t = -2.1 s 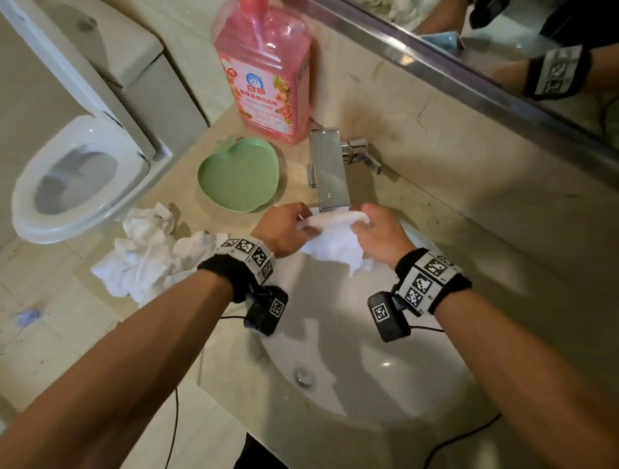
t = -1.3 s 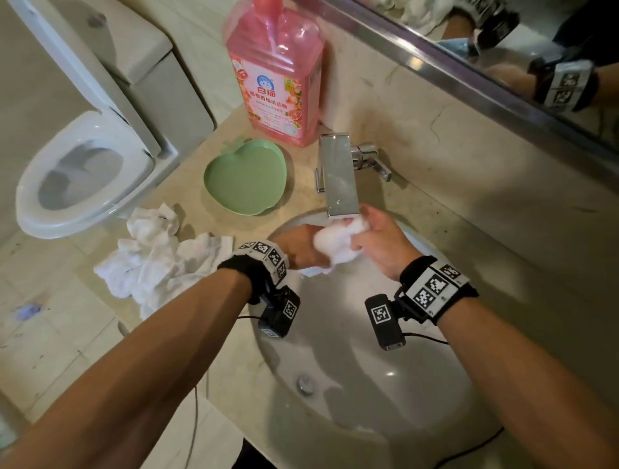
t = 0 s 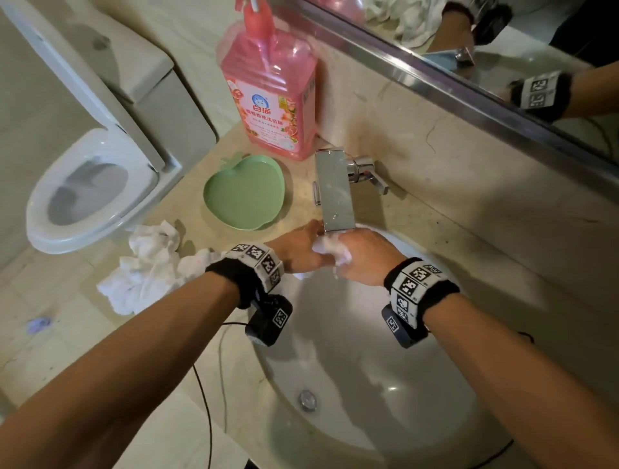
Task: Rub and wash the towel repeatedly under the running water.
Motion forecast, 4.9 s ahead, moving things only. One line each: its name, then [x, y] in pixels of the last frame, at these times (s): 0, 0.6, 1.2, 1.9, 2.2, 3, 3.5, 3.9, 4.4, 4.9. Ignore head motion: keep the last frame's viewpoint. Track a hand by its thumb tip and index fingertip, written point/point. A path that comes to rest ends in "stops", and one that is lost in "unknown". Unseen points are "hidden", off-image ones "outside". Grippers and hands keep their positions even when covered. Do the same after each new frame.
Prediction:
white towel: [332, 249] [319, 234] [324, 256] [338, 261] [338, 248] [340, 249] [340, 248] [340, 247] [326, 250] [336, 256]
left hand: [333, 260]/[321, 233] [317, 244]/[309, 232] [314, 225]/[314, 229] [323, 238]/[326, 248] [331, 259]/[316, 234] [329, 255]/[327, 215] [336, 246]/[331, 246] [347, 251]/[349, 236] [320, 262]/[325, 239] [337, 265]/[322, 245]
right hand: [337, 264]/[322, 248] [323, 248]/[328, 224] [339, 251]/[338, 227] [358, 247]/[348, 246] [351, 255]/[349, 229] [339, 276]/[344, 238] [335, 261]/[333, 249] [341, 253]/[340, 247] [332, 268]/[332, 227] [340, 267]/[343, 242]

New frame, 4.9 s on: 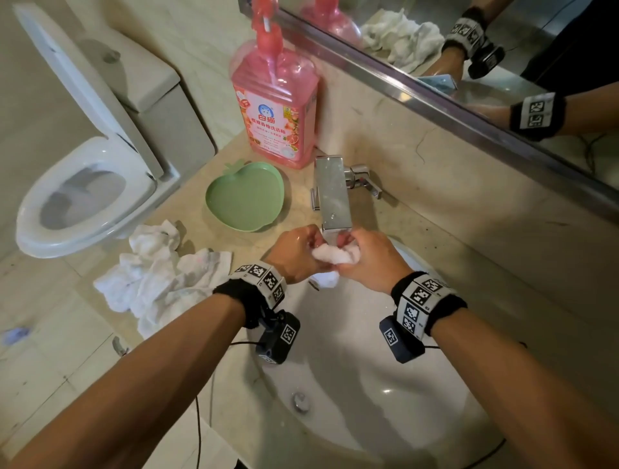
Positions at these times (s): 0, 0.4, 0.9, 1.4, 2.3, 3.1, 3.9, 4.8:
white towel: [333, 257] [333, 259] [326, 261] [335, 255] [341, 247] [338, 250] [320, 258] [320, 257]
left hand: [334, 265]/[319, 246] [325, 237]/[318, 232] [300, 263]/[304, 247] [325, 256]/[320, 238] [329, 257]/[325, 241] [339, 256]/[338, 241] [324, 265]/[320, 238] [310, 236]/[300, 229]
right hand: [336, 268]/[340, 244] [341, 253]/[342, 240] [353, 253]/[336, 245] [347, 261]/[329, 248] [336, 266]/[341, 229] [330, 263]/[333, 250] [319, 266]/[316, 238] [342, 264]/[340, 242]

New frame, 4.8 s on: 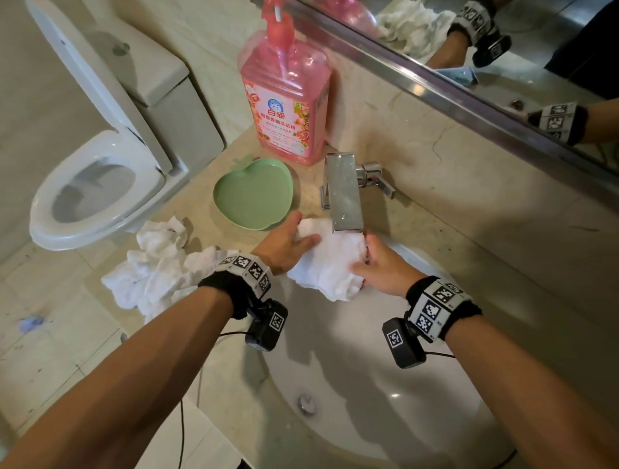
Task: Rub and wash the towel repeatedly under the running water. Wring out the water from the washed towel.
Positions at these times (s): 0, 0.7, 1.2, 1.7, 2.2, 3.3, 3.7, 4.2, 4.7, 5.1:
white towel: [329, 258] [345, 256] [324, 245] [346, 252] [355, 239] [322, 297] [334, 310] [342, 296] [328, 306] [328, 317]
left hand: [319, 236]/[309, 228] [342, 265]/[336, 251] [309, 262]/[317, 227] [328, 267]/[333, 241] [342, 262]/[351, 227] [297, 286]/[309, 274] [315, 314]/[311, 312] [320, 317]/[338, 270] [296, 291]/[312, 273] [305, 325]/[314, 314]
right hand: [352, 265]/[349, 243] [360, 258]/[342, 244] [338, 261]/[325, 239] [358, 262]/[341, 233] [372, 241]/[389, 192] [324, 325]/[328, 311] [348, 315]/[346, 307] [325, 316]/[335, 299] [305, 341]/[312, 307] [330, 328]/[336, 319]

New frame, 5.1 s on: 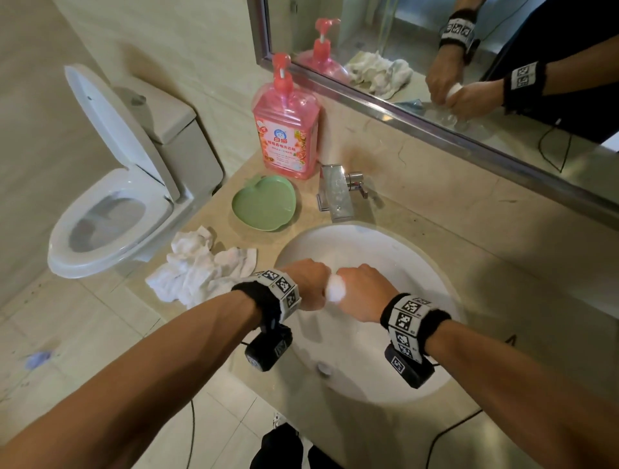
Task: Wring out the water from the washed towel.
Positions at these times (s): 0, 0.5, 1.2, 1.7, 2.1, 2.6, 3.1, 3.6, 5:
white towel: [335, 287] [332, 278] [335, 265] [336, 278] [345, 243] [342, 230] [338, 260] [350, 244] [344, 297]
left hand: [318, 294]/[324, 287] [327, 298]/[325, 276] [312, 271]/[325, 249] [324, 305]/[318, 298] [337, 267]/[342, 226] [322, 234]/[331, 218] [327, 277]/[323, 272] [342, 241]/[352, 220] [307, 357]/[321, 314]
right hand: [337, 295]/[341, 288] [331, 291]/[334, 271] [325, 307]/[333, 288] [345, 296]/[346, 277] [339, 273]/[350, 262] [335, 272]/[343, 257] [346, 273]/[353, 269] [343, 278]/[364, 261] [358, 345]/[364, 342]

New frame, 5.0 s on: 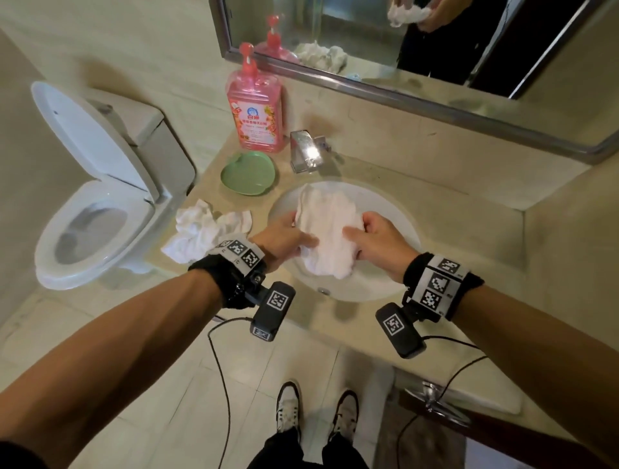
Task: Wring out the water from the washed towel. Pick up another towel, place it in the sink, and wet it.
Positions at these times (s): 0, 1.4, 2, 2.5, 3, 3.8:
white towel: [329, 232] [408, 339] [405, 317] stops
white towel: [206, 239] [206, 239] [214, 233] [208, 207] [232, 182] [233, 187]
left hand: [314, 246]/[316, 221] [371, 303]/[372, 293] [212, 253]/[211, 238] [211, 195]/[209, 197] [240, 191]/[241, 194] [239, 189]/[238, 196]
right hand: [346, 229]/[350, 229] [414, 303]/[417, 303] [241, 247]/[238, 237] [229, 209]/[246, 212] [240, 161]/[244, 151] [246, 172]/[245, 162]

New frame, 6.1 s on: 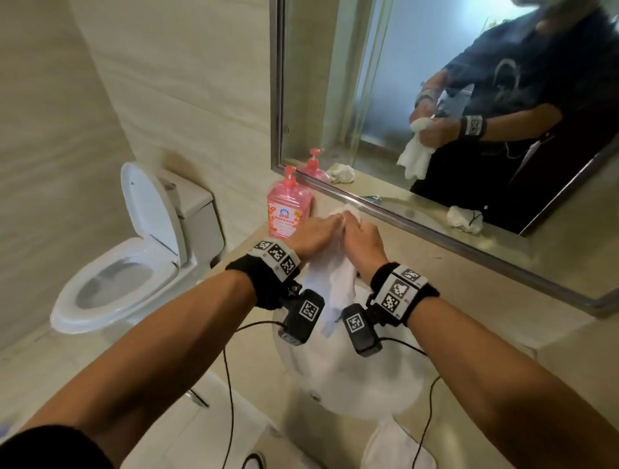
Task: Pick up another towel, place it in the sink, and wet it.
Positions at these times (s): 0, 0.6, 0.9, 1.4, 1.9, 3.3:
white towel: [332, 271] [326, 256] [327, 265] [314, 274] [315, 254] [322, 249]
left hand: [343, 213]/[344, 233] [307, 208]/[308, 227] [330, 209]/[338, 222] [307, 273]/[310, 254] [310, 206]/[313, 231] [318, 212]/[327, 236]
right hand: [348, 209]/[338, 228] [356, 219]/[353, 231] [334, 200]/[324, 215] [325, 227]/[329, 242] [333, 225]/[329, 233] [327, 212]/[317, 235]

